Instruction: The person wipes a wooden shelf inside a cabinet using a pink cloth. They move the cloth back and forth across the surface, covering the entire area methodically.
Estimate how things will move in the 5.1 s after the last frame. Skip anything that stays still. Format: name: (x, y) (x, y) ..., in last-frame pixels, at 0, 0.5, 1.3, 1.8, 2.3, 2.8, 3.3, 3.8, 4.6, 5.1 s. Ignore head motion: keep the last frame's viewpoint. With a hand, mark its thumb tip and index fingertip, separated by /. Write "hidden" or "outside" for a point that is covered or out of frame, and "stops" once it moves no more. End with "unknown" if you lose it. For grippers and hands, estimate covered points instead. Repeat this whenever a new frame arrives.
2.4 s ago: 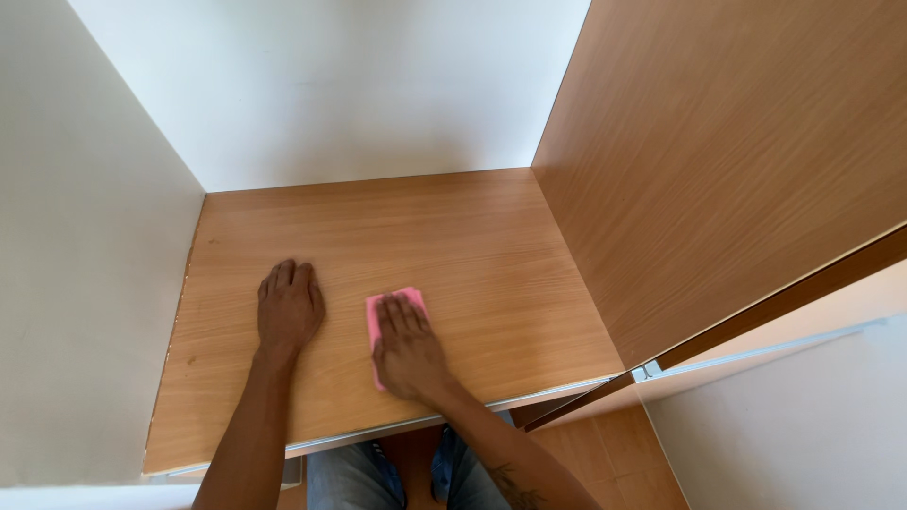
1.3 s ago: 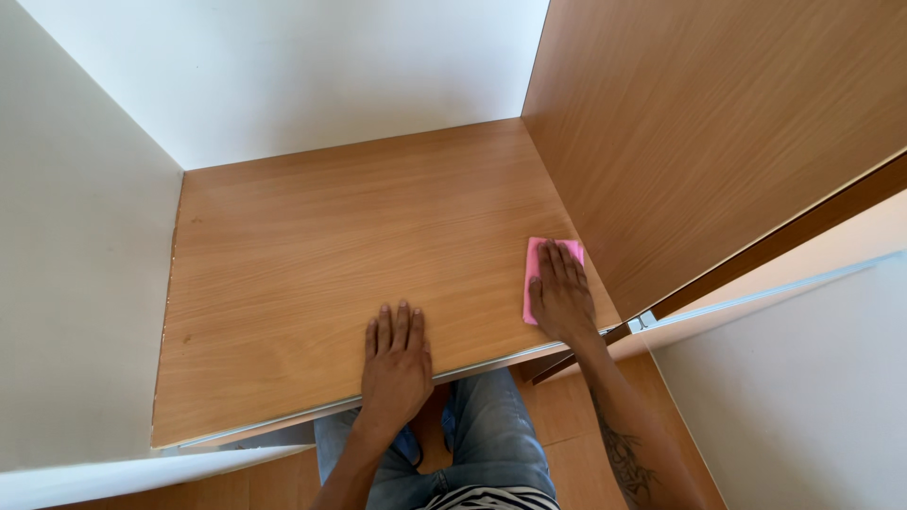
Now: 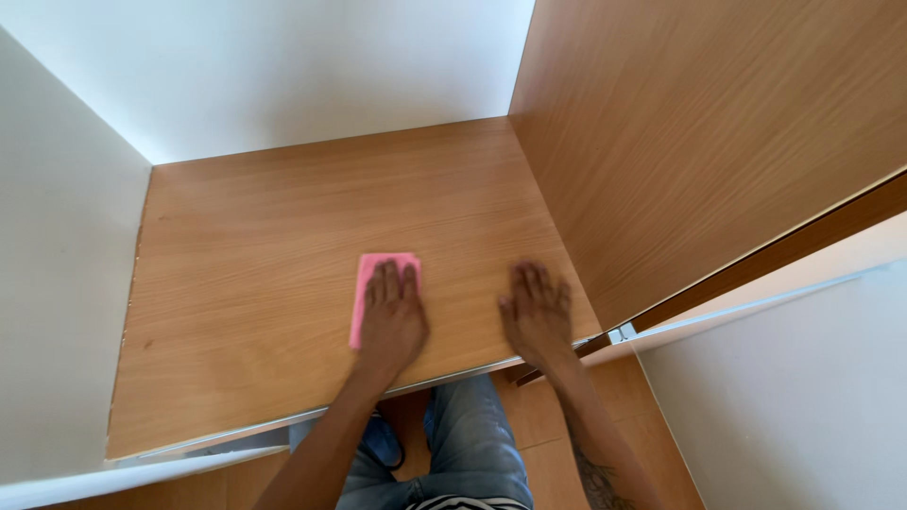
pink cleaning cloth: (384, 299) (530, 291) (149, 347) (164, 195) (362, 158) (491, 137) (496, 229) (199, 264) (399, 310) (371, 318)
left hand: (412, 318)/(408, 277) (564, 318)/(575, 274) (190, 328)/(174, 301) (195, 175)/(194, 161) (392, 155)/(371, 129) (517, 144)/(505, 106) (536, 234)/(551, 219) (250, 262)/(227, 218) (436, 327)/(433, 287) (405, 333)/(409, 296)
right hand: (503, 309)/(515, 275) (594, 275)/(581, 251) (411, 305)/(447, 265) (405, 301)/(445, 258) (405, 302)/(443, 256) (407, 320)/(417, 270) (416, 321)/(419, 288) (419, 324)/(447, 277) (442, 222)/(469, 192) (445, 228)/(471, 197)

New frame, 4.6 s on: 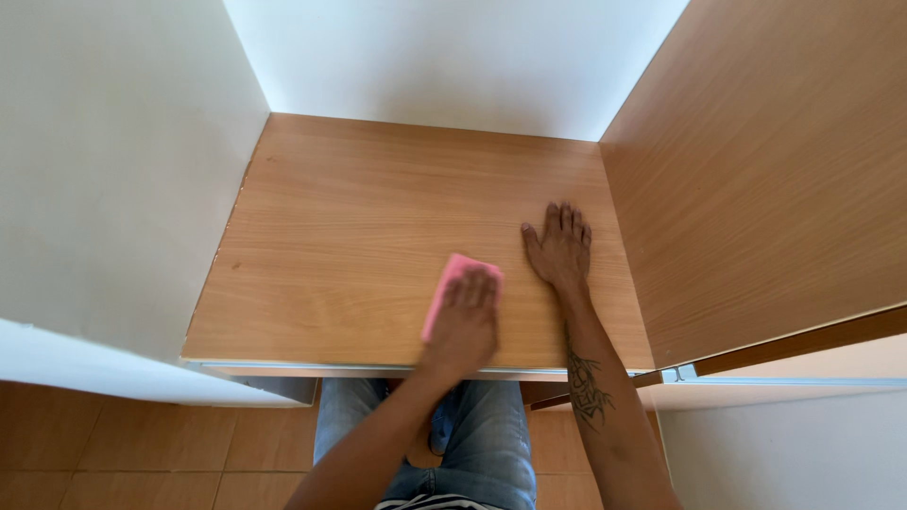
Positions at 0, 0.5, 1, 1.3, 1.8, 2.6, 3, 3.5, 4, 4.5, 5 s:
pink cleaning cloth: (462, 299) (436, 299) (219, 315) (244, 255) (282, 130) (513, 153) (472, 151) (317, 135) (364, 154) (517, 193) (318, 171)
left hand: (494, 324)/(499, 285) (465, 322)/(475, 288) (257, 324)/(238, 289) (274, 248)/(264, 219) (308, 138)/(299, 99) (542, 154)/(532, 127) (482, 153)/(497, 133) (334, 125)/(334, 92) (389, 172)/(376, 115) (541, 203)/(543, 166) (356, 163)/(335, 132)
right hand: (521, 228)/(551, 206) (521, 234)/(550, 212) (454, 352)/(480, 307) (430, 337)/(464, 288) (427, 332)/(464, 283) (439, 338)/(443, 301) (426, 330)/(465, 283) (424, 330)/(462, 283) (424, 331)/(463, 283) (430, 340)/(455, 287) (422, 335)/(461, 290)

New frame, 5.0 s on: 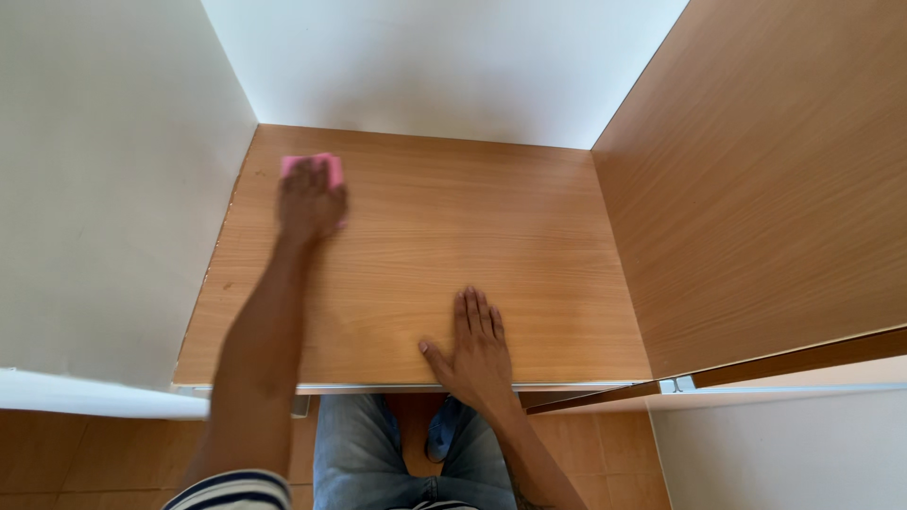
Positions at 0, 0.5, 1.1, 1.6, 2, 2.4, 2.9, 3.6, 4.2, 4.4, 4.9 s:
pink cleaning cloth: (312, 188) (296, 219) (519, 230) (363, 230) (231, 287) (318, 251) (537, 291) (233, 317) (262, 323) (373, 312) (515, 330)
left hand: (350, 179)/(328, 148) (331, 214)/(310, 188) (552, 239)/(547, 209) (397, 236)/(387, 203) (273, 283)/(256, 253) (357, 253)/(340, 218) (570, 310)/(573, 272) (279, 314)/(258, 284) (300, 321)/(271, 288) (407, 320)/(393, 286) (549, 361)/(551, 319)
right hand: (421, 353)/(460, 305) (449, 350)/(473, 303) (555, 301)/(567, 278) (543, 304)/(561, 281) (543, 303)/(561, 282) (543, 304)/(561, 283) (588, 293)/(579, 277) (524, 312)/(543, 292) (436, 372)/(436, 332) (514, 339)/(520, 306) (577, 320)/(550, 306)

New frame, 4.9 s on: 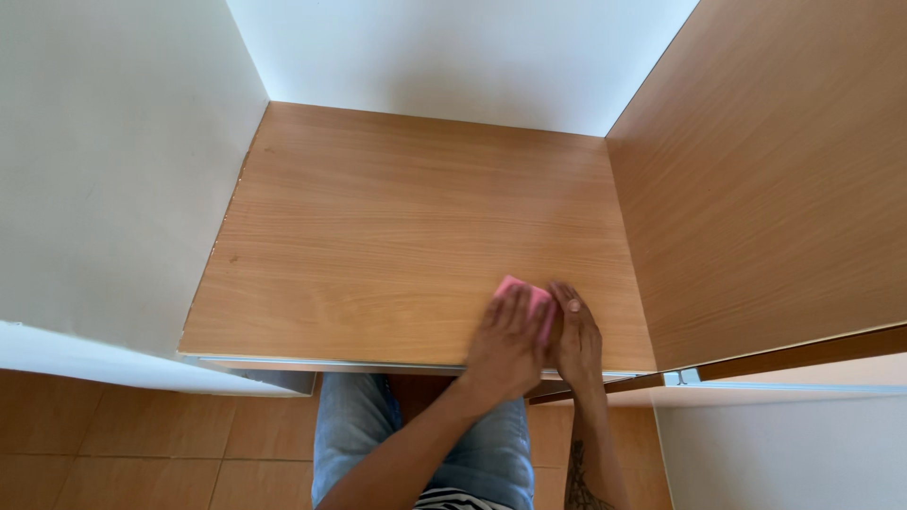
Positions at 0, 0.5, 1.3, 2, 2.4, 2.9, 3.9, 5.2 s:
pink cleaning cloth: (516, 317) (229, 303) (404, 172) (585, 155) (599, 189) (618, 321) (579, 206) (597, 201)
left hand: (549, 349)/(552, 307) (270, 309)/(245, 280) (447, 176)/(422, 147) (615, 164)/(606, 130) (635, 202)/(638, 165) (642, 341)/(659, 318) (380, 310)/(357, 271) (324, 290)/(287, 264)
right hand: (579, 310)/(553, 294) (566, 310)/(545, 293) (546, 317)/(546, 294) (577, 324)/(564, 296) (587, 336)/(585, 306) (647, 354)/(654, 329) (549, 193)/(571, 175) (579, 185)/(577, 158)

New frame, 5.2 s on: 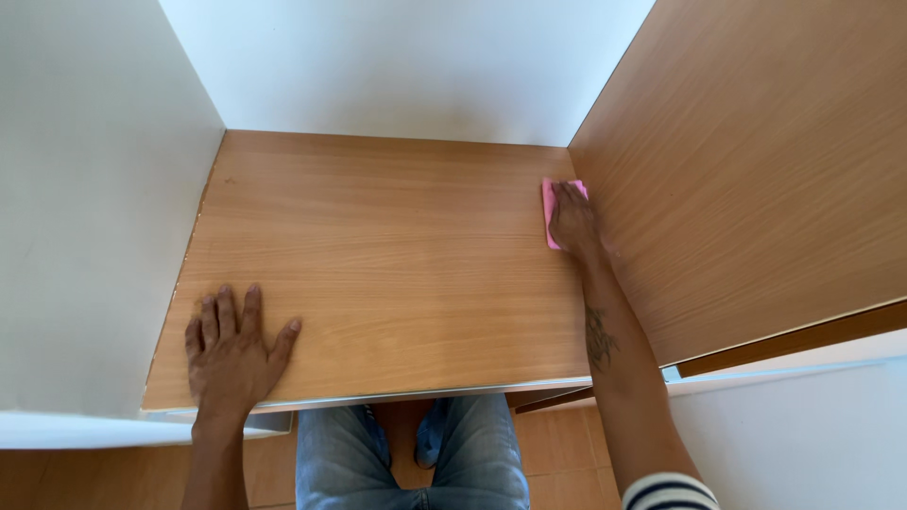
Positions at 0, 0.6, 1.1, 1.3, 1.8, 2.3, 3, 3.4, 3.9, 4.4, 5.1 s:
pink cleaning cloth: (567, 214) (608, 354) (400, 332) (358, 352) (553, 325) (599, 327) (355, 313) (519, 244) (552, 228) (356, 233) (530, 171)
right hand: (548, 199)/(544, 173) (595, 350)/(595, 319) (383, 358)/(377, 312) (340, 369)/(329, 324) (535, 317)/(544, 289) (580, 320)/(593, 293) (325, 327)/(327, 287) (494, 242)/(506, 210) (534, 218)/(550, 200) (326, 234)/(337, 200) (518, 158)/(515, 149)

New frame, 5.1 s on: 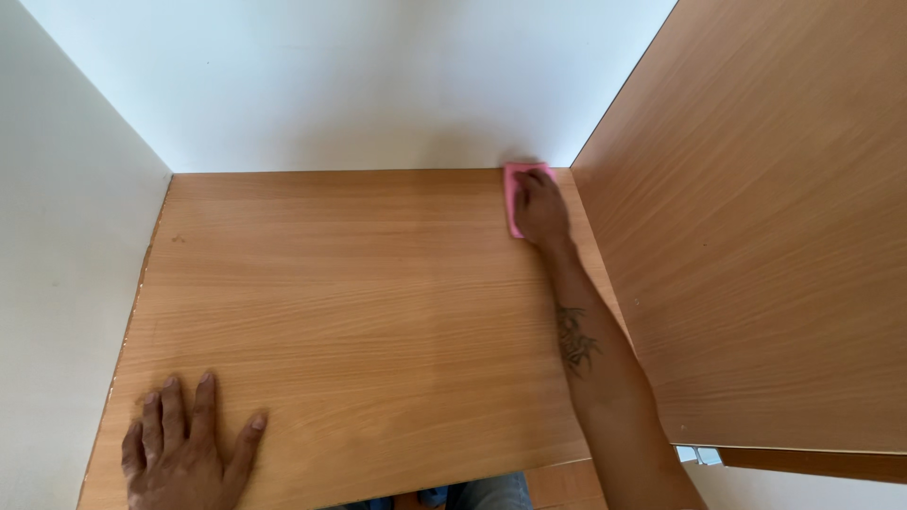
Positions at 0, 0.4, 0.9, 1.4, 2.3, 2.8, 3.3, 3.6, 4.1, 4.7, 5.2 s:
pink cleaning cloth: (530, 200) (548, 197) (408, 202) (382, 207) (561, 240) (348, 272) (489, 269) (573, 278) (595, 312) (359, 370) (548, 331)
right hand: (515, 187)/(512, 175) (536, 181)/(540, 169) (398, 207)/(389, 182) (362, 196)/(346, 181) (542, 218)/(547, 203) (327, 277)/(315, 246) (462, 263)/(454, 239) (552, 269)/(553, 242) (573, 300)/(578, 272) (335, 381)/(334, 336) (522, 323)/(523, 287)

